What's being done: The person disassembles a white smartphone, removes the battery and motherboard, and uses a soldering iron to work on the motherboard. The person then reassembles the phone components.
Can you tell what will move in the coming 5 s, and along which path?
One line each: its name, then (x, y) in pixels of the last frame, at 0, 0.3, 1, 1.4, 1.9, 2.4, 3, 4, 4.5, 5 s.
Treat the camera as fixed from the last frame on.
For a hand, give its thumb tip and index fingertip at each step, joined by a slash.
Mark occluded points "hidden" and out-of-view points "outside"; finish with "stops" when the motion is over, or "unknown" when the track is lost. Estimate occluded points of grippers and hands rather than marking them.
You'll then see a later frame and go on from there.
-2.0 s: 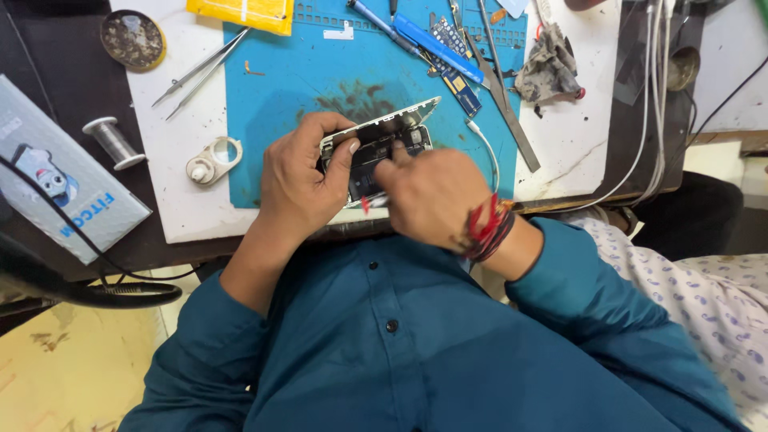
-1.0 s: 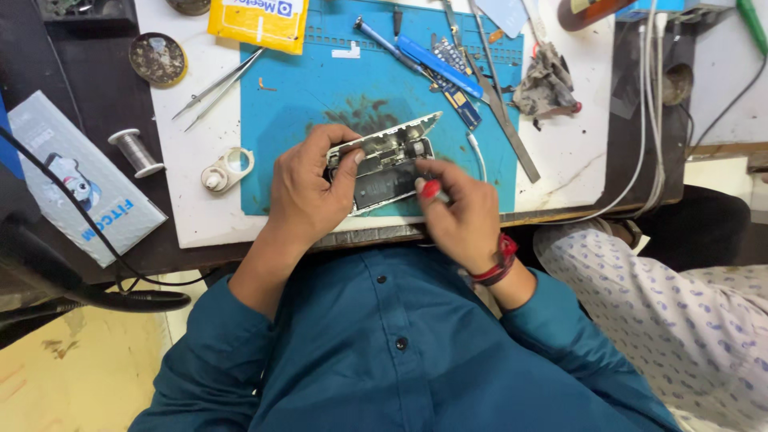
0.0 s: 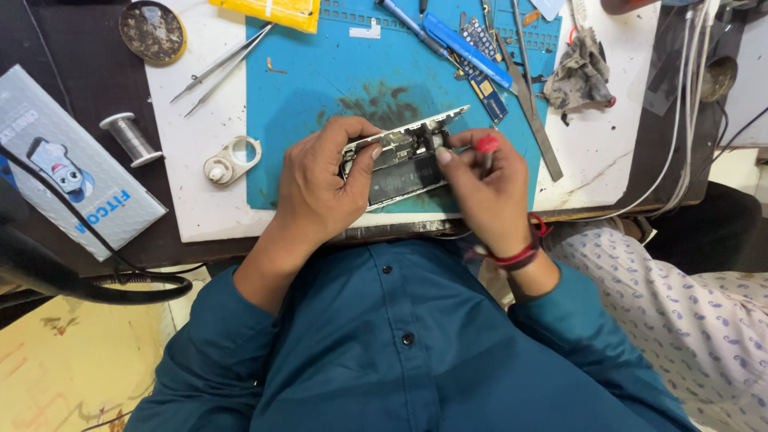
white smartphone: (402, 162) (397, 163) (393, 160) (398, 163) (403, 172) (400, 160) (413, 165) (434, 166) (429, 176) (439, 178)
silver screwdriver with red cap: (487, 155) (457, 149) (450, 151) (447, 151) (439, 213) (419, 196) (460, 224) (444, 246) (467, 219) (451, 198)
left hand: (375, 145)/(370, 134) (374, 145)/(368, 132) (374, 144)/(366, 131) (372, 146)/(366, 132) (374, 145)/(369, 132) (374, 147)/(368, 134) (377, 145)/(371, 130) (382, 184)/(377, 164) (384, 211)/(366, 144) (392, 214)/(367, 143)
right hand: (442, 151)/(448, 143) (424, 143)/(447, 154) (418, 145)/(442, 150) (419, 148)/(448, 151) (438, 192)/(437, 154) (429, 203)/(423, 146) (450, 200)/(440, 173) (419, 223)/(426, 194) (436, 209)/(452, 164) (434, 200)/(442, 138)

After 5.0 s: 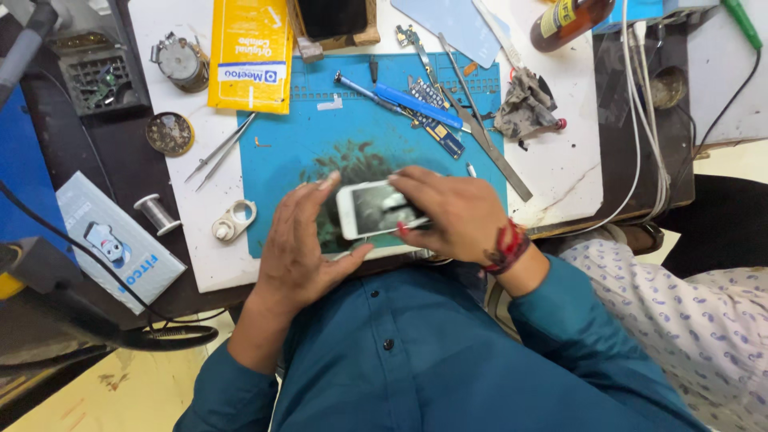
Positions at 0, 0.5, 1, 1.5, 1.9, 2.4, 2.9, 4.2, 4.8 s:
white smartphone: (384, 206) (607, 113) (594, 126) stops
silver screwdriver with red cap: (414, 224) (628, 139) (540, 155) (432, 102) (433, 88) (463, 47) (484, 45) (484, 31) (365, 233)
blue plastic utility knife: (420, 107) (420, 107) (420, 107) (410, 93) (418, 83) (427, 48) (434, 65) (429, 1) (429, 1)
L-shaped phone motherboard: (432, 82) (432, 82) (432, 82) (432, 82) (432, 82) (432, 82) (432, 82) (434, 8) (341, 177)
blue battery activation board: (434, 119) (434, 119) (434, 119) (434, 119) (434, 119) (448, 108) (461, 97) (453, 89) (453, 89)
left hand: (366, 245)/(330, 187) (361, 228)/(342, 186) (358, 222)/(343, 187) (356, 221)/(341, 189) (355, 219)/(339, 188) (352, 219)/(338, 188) (351, 220)/(335, 188) (333, 221)/(315, 190) (302, 182)/(344, 155)
right hand: (401, 228)/(396, 175) (583, 133)/(622, 139) (519, 138)/(531, 125) (431, 103)/(428, 71) (423, 97)/(438, 60) (429, 78)/(459, 65) (450, 48)/(473, 58) (484, 15)/outside (340, 224)/(331, 203)

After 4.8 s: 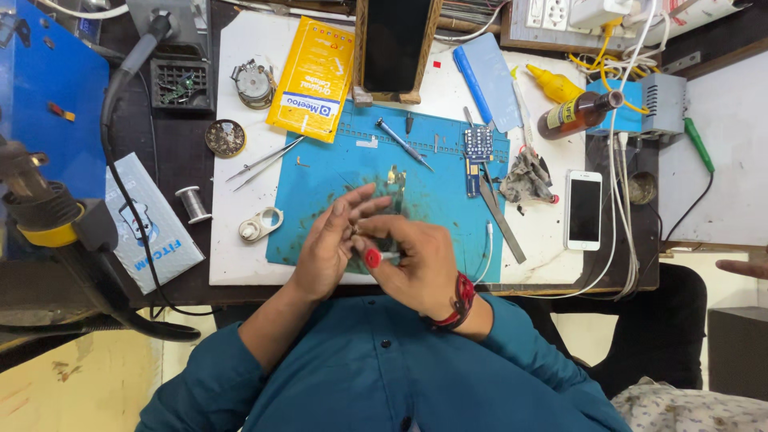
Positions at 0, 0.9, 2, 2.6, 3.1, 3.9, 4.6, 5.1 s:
silver screwdriver with red cap: (385, 256) (472, 234) (403, 220) stops
L-shaped phone motherboard: (386, 202) (345, 229) (352, 212) stops
left hand: (335, 204)/(371, 189) (363, 240)/(337, 189) (360, 233)/(349, 188) stops
right hand: (365, 244)/(363, 224) (475, 220)/(448, 221) (380, 210)/(384, 209) stops

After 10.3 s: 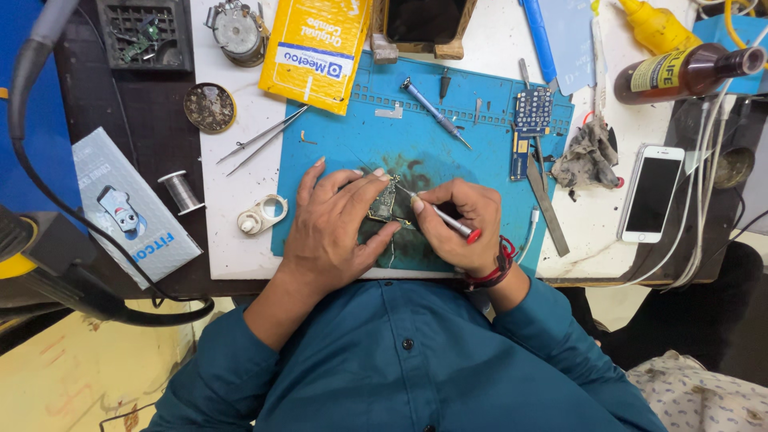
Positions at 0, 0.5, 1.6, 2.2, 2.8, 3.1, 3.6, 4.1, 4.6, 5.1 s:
silver screwdriver with red cap: (442, 215) (445, 216) (440, 242) (434, 229) (475, 244) (475, 243) (456, 250) (439, 256) (437, 250) (474, 221)
L-shaped phone motherboard: (383, 202) (384, 201) (387, 206) (398, 181) stops
round yellow flux tin: (210, 108) (210, 108) (210, 108) (210, 108) (233, 112) (326, 170) (389, 229) (390, 231) (385, 229) (368, 204)
left hand: (395, 227)/(383, 179) (394, 226)/(384, 178) (366, 241)/(354, 248) (386, 248)/(373, 248) (266, 113)/(211, 95) (344, 184)/(317, 156) (410, 242)/(385, 203) (407, 245)/(383, 205) (406, 249)/(382, 206) (391, 220)/(360, 172)
right hand: (418, 203)/(424, 204) (420, 201)/(427, 203) (433, 247)/(418, 224) (410, 229)/(416, 214) (461, 235)/(458, 205) (459, 229)/(462, 212) (433, 236)/(439, 230) (418, 243)/(419, 234) (413, 241)/(414, 225) (450, 220)/(451, 201)

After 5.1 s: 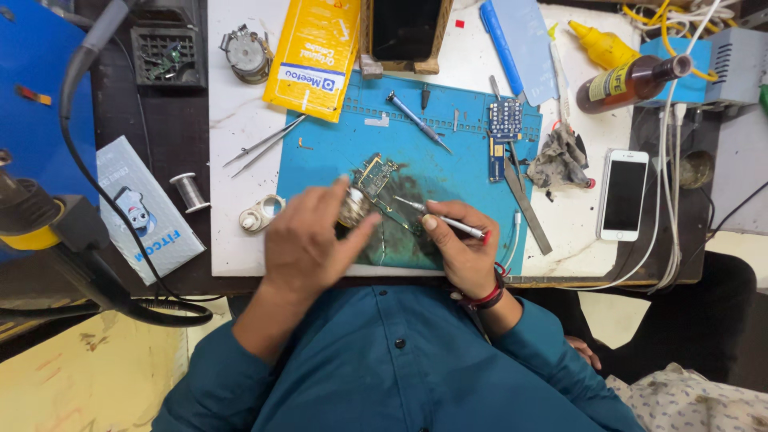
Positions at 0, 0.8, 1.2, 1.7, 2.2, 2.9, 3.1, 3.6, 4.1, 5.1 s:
silver screwdriver with red cap: (449, 221) (423, 200) (418, 193) (417, 190) (410, 192) (425, 191) (420, 192) (418, 191) (420, 189) (428, 203)
round yellow flux tin: (350, 206) (306, 158) stops
left hand: (372, 219)/(341, 176) (379, 212)/(375, 187) stops
right hand: (427, 221)/(428, 204) (416, 198)/(416, 188) (411, 197)/(411, 185) (411, 193)/(410, 182) (413, 192)/(409, 182) (415, 190)/(427, 181) (414, 191)/(420, 185) (415, 191)/(418, 187) (412, 192)/(418, 188) (416, 198)/(423, 193)

